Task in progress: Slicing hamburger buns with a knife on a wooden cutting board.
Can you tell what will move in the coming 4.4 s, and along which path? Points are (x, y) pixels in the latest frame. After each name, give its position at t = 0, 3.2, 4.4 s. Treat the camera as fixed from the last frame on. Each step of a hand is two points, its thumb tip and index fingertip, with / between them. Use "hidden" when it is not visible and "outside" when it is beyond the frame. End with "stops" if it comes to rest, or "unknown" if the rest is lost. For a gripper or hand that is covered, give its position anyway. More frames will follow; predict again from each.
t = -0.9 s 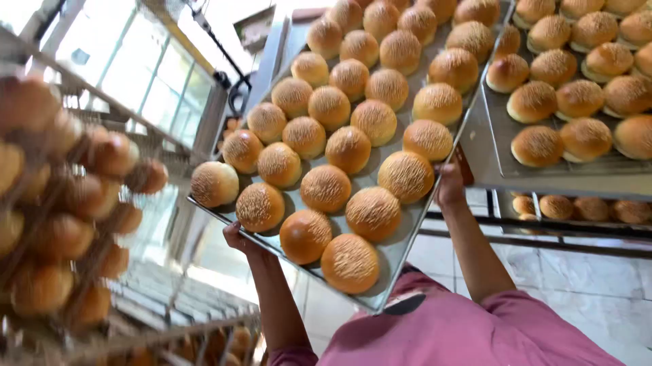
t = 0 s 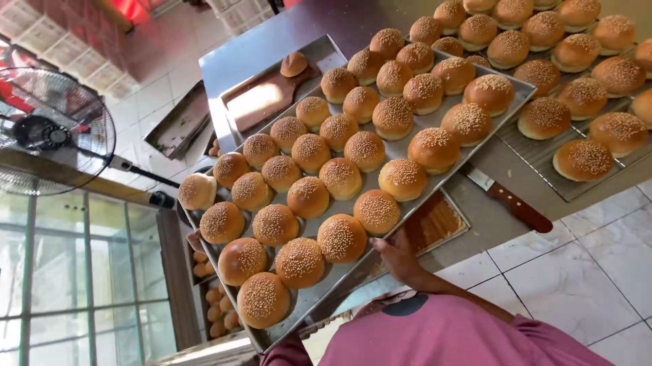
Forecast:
large metal baking tray of buns: (341, 183) hidden (284, 136)
long knife with wooden handle: (491, 187) (491, 187) (493, 202)
wire cooling rack of buns: (565, 91) (591, 71) (563, 76)
right hand: (375, 240)/(378, 218) (567, 160)/(578, 172) (522, 251)/(534, 239)

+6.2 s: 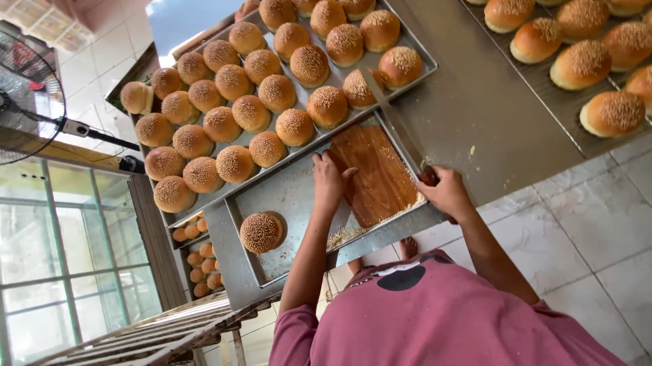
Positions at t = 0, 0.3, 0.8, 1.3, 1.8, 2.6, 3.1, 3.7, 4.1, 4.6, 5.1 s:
long knife with wooden handle: (402, 137) (413, 125) (460, 151) (467, 144) (458, 141) (426, 170) (420, 194) (417, 182) (399, 197) (394, 190) (384, 202)
sesame bun: (400, 67) (400, 67) (408, 35) (410, 66) (390, 167) (401, 184) (398, 180) (406, 180) stops
left hand: (356, 171)/(329, 158) (359, 170)/(337, 149) (406, 55)/(396, 19) (411, 94)/(403, 48) (398, 188)/(387, 146) (412, 197)/(395, 158) (398, 176)/(379, 148) (414, 184)/(401, 158) (411, 184)/(401, 160) (412, 182)/(401, 154) (410, 182)/(395, 150)
right hand: (416, 184)/(424, 179) (429, 176)/(439, 169) (440, 195)/(447, 195) (440, 190)/(450, 187) (437, 188)/(449, 184) (414, 219)/(415, 221) (411, 237)/(409, 233) (412, 213)/(410, 209) (389, 225)/(388, 212) (387, 216)/(384, 204) (378, 226)/(378, 219)

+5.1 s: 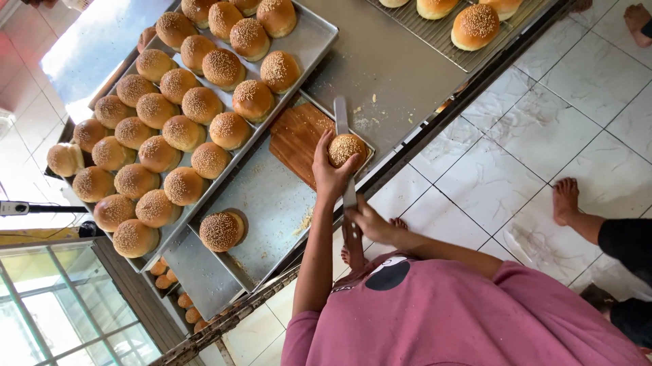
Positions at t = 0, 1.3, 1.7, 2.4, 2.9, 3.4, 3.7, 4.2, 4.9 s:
long knife with wooden handle: (348, 186) (387, 164) (410, 156) (423, 146) (440, 143) (428, 146) (428, 150) (384, 169) (371, 190)
sesame bun: (347, 151) (346, 152) (340, 154) (314, 108) (297, 46) (306, 47) stops
sesame bun: (280, 71) (280, 71) (280, 71) (280, 71) (280, 71) (280, 71) (278, 79) (306, 113) (341, 168)
left hand: (355, 156)/(330, 133) (352, 158)/(329, 135) (323, 145)/(316, 143) (309, 111)/(288, 93) (286, 32)/(274, 34) (302, 44)/(284, 24) (287, 78)/(258, 51) (319, 121)/(290, 94) (344, 155)/(329, 141)
right hand: (347, 209)/(346, 202) (374, 188)/(372, 187) (395, 179)/(395, 179) (406, 169)/(404, 170) (424, 164)/(422, 166) (415, 168)/(413, 170) (415, 176)/(413, 175) (384, 203)/(381, 197) (374, 217)/(370, 213)

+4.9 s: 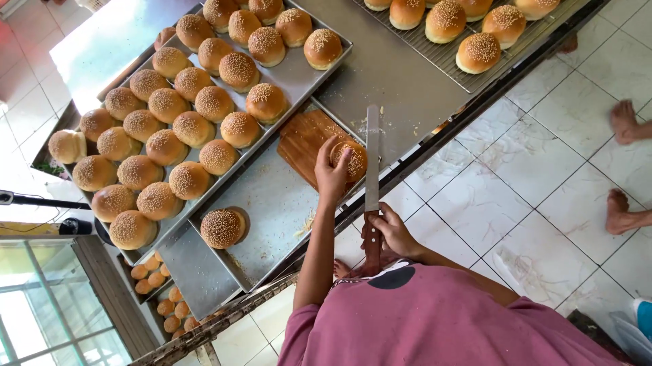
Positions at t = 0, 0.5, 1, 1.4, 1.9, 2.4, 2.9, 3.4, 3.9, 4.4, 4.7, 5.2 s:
long knife with wooden handle: (372, 188) (369, 188) (363, 196) (357, 192) (352, 193) (353, 192) (361, 183) (405, 164) (414, 158) (426, 156) (416, 159) (399, 163)
sesame bun: (348, 161) (350, 156) (351, 155) (356, 155) (359, 154) (358, 156) (360, 158) (356, 162) (320, 113) (295, 67) (300, 81) (296, 80)
sesame bun: (266, 103) (266, 103) (266, 103) (266, 103) (266, 103) (266, 103) (266, 103) (266, 103) (266, 103) (266, 103) (266, 103) (271, 89)
left hand: (350, 151)/(336, 136) (357, 152)/(347, 137) (357, 150)/(347, 137) (357, 149)/(347, 135) (354, 151)/(347, 136) (355, 150)/(347, 138) (358, 154)/(348, 140) (349, 188)/(349, 136) (321, 132)/(319, 90) (297, 85)/(277, 42) (302, 105)/(289, 58) (282, 115)/(255, 72)
right hand: (373, 215)/(368, 211) (369, 211)/(367, 207) (364, 221)/(360, 216) (357, 220)/(353, 215) (353, 220)/(349, 213) (357, 219)/(352, 215) (360, 203)/(356, 200) (398, 187)/(393, 184) (407, 184)/(400, 180) (415, 177)/(409, 176) (409, 180)/(403, 180) (396, 192)/(391, 190)

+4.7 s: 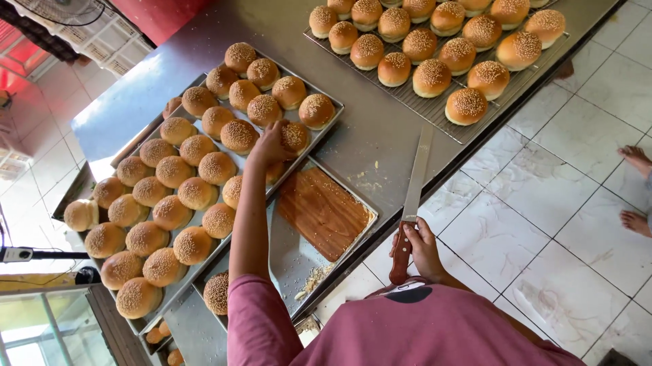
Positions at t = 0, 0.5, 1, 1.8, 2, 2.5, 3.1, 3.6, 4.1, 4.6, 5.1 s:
long knife with wooden handle: (413, 203) (395, 210) (381, 235) (379, 208) (382, 228) (375, 218) (370, 210) (366, 207) (372, 235) (368, 236) (363, 241)
sesame bun: (273, 170) (261, 160) (342, 219) (353, 221) (355, 221) (357, 222) (354, 214) (352, 208) stops
left hand: (297, 157)/(281, 115) (278, 171)/(249, 134) (366, 222)/(328, 190) (370, 218)/(331, 191) (370, 216)/(335, 188) (368, 216)/(334, 192) (364, 210)/(333, 187) (366, 211)/(331, 187) (365, 201)/(331, 184) stops
right hand: (407, 225)/(402, 225) (396, 239)/(390, 237) (383, 262)/(380, 260) (385, 227)/(380, 224) (383, 247)/(379, 243) (377, 230)/(371, 228) (372, 225)/(367, 226) (368, 221)/(363, 223) (373, 249)/(370, 253) (366, 255)/(364, 255) (362, 253)/(357, 253)

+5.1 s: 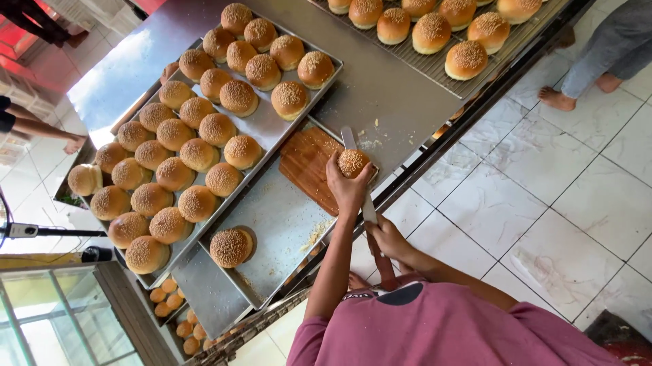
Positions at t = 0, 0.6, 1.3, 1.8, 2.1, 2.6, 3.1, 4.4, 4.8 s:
long knife with wooden handle: (368, 206) (364, 204) (357, 195) (399, 172) (420, 151) (434, 159) (422, 155) (386, 180) (389, 198)
sesame bun: (354, 164) (352, 163) (352, 166) (349, 179) (352, 169) (357, 175) (252, 119) (263, 136) (263, 136)
sesame bun: (242, 151) (242, 151) (242, 151) (242, 151) (242, 151) (242, 151) (242, 151) (310, 187) (358, 184)
left hand: (368, 164)/(338, 151) (367, 167)/(336, 151) (365, 172)/(334, 156) (360, 179)/(332, 167) (344, 181)/(322, 163) (369, 187)/(340, 171) (271, 126)/(233, 111) (325, 195)/(293, 156) (376, 189)/(333, 158)
right hand: (367, 218)/(362, 219) (362, 212)/(361, 218) (356, 205)/(353, 208) (395, 182)/(391, 186) (419, 167)/(417, 174) (440, 180)/(432, 187) (426, 169)/(418, 176) (398, 198)/(396, 204) (393, 214)/(389, 222)

